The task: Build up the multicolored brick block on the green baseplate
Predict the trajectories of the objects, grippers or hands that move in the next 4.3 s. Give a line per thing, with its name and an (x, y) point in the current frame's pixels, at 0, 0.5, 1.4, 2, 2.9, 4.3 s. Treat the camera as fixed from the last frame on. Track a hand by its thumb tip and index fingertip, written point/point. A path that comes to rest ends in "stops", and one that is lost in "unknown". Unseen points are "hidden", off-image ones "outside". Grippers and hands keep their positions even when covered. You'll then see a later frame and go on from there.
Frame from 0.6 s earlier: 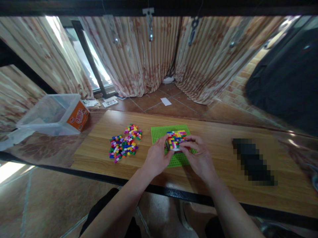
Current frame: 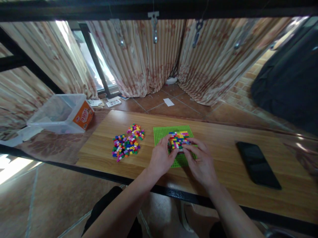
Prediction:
left hand: (177, 149)/(172, 136) (170, 144)/(173, 137) (124, 128)/(124, 124) (90, 133)/(88, 129) (92, 132)/(91, 129) (135, 135)/(136, 133)
right hand: (186, 150)/(182, 147) (186, 145)/(189, 139) (145, 153)/(144, 150) (110, 161)/(115, 140) (128, 134)/(130, 127) (137, 137)/(138, 134)

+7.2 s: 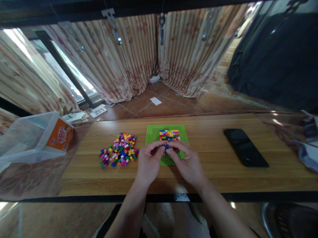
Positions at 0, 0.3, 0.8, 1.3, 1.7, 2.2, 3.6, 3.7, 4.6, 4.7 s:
small blue brick: (166, 146) (176, 143) (178, 143) (177, 143) (177, 143) (176, 142) hidden hidden hidden hidden
small dark blue brick: hidden hidden hidden hidden hidden hidden hidden (137, 154) (169, 139) (178, 138)
left hand: (166, 147)/(167, 143) (164, 146)/(165, 142) (160, 147)/(160, 142) (162, 148)/(162, 144) (163, 149)/(162, 144) (162, 149)/(161, 142) (127, 143)/(127, 139) (124, 143)/(124, 140) (126, 142)/(126, 140) (128, 143)/(128, 140)
right hand: (168, 150)/(165, 146) (179, 145)/(176, 143) (181, 145)/(179, 145) (176, 146)/(176, 144) (175, 146)/(177, 144) (177, 144)/(179, 139) (143, 157)/(138, 155) (141, 156)/(136, 153) (171, 142)/(168, 137) (178, 140)/(177, 136)

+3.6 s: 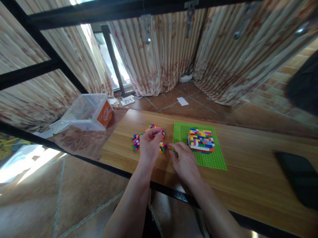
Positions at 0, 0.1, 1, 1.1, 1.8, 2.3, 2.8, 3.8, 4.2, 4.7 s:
small dark blue brick: hidden (165, 146) (207, 140) (216, 143) (212, 145) (217, 145) (214, 142) hidden hidden hidden
left hand: (163, 133)/(162, 130) (161, 132)/(160, 130) (163, 132)/(162, 131) (165, 133)/(164, 131) (171, 136)/(172, 133) (171, 137)/(172, 134) (171, 137)/(173, 135) (158, 130)/(158, 129) (156, 131)/(157, 130) (157, 135)/(159, 132)
right hand: (172, 151)/(166, 147) (169, 150)/(164, 145) (209, 145)/(205, 139) (217, 145)/(214, 140) (213, 145)/(212, 145) (219, 143)/(215, 143) (213, 141)/(211, 142) (177, 155)/(173, 152) (163, 154)/(161, 151) (161, 152)/(159, 146)

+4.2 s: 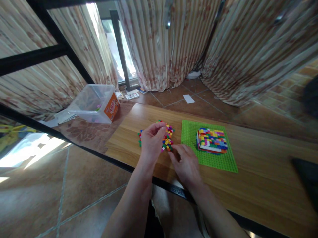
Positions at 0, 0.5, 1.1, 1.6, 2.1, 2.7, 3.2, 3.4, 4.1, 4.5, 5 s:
small dark green brick: (171, 149) (171, 147) (186, 144) (202, 147) (202, 146) (202, 144) hidden hidden hidden hidden hidden
left hand: (167, 128)/(168, 126) (168, 131)/(170, 129) (189, 146)/(191, 145) (198, 149)/(197, 146) (198, 157)/(202, 146) (201, 161)/(204, 147) (202, 161)/(207, 148) (202, 161)/(207, 149) (201, 159)/(203, 145) (198, 148)/(198, 137) (201, 150)/(204, 140)
right hand: (171, 152)/(169, 148) (169, 149)/(167, 143) (186, 151)/(186, 141) (206, 149)/(202, 148) (206, 146)/(204, 145) (207, 146)/(203, 145) (206, 146)/(202, 145) (206, 147)/(201, 145) (218, 146)/(215, 137) (213, 154)/(209, 147) (203, 153)/(201, 149)

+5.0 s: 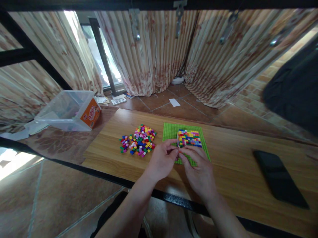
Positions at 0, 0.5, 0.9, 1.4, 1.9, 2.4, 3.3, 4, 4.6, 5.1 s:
green baseplate with multicolored brick block: (185, 143) (185, 143) (185, 143) (185, 143) (185, 143) (185, 143) (186, 146) (192, 152) (190, 152) (190, 154)
left hand: (179, 152)/(181, 142) (176, 154)/(179, 146) (180, 159)/(183, 148) (181, 159)/(182, 148) (180, 160)/(183, 149) (179, 159)/(182, 147) (176, 155)/(178, 145) (184, 154)/(183, 141) (183, 158)/(185, 142) (183, 160)/(188, 150)
right hand: (180, 154)/(178, 151) (187, 148)/(184, 146) (184, 147)/(182, 146) (187, 148)/(187, 145) (189, 152)/(183, 146) (189, 154)/(181, 148) (209, 152)/(209, 138) (212, 153)/(204, 144) (202, 139)/(198, 135) (198, 143)/(197, 137)

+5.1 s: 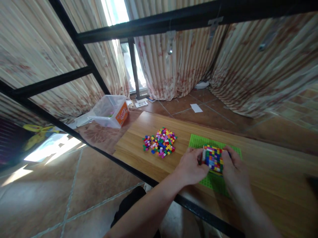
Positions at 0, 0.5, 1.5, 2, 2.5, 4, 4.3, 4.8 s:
small yellow brick: hidden hidden (189, 147) (202, 147) (207, 148) hidden hidden hidden
left hand: (205, 167)/(212, 158) (166, 149)/(173, 148) (187, 148)/(189, 150) (197, 149)/(203, 151) (205, 151)/(211, 154) (206, 147)/(206, 145) (206, 147)/(207, 145) (197, 146)/(197, 145)

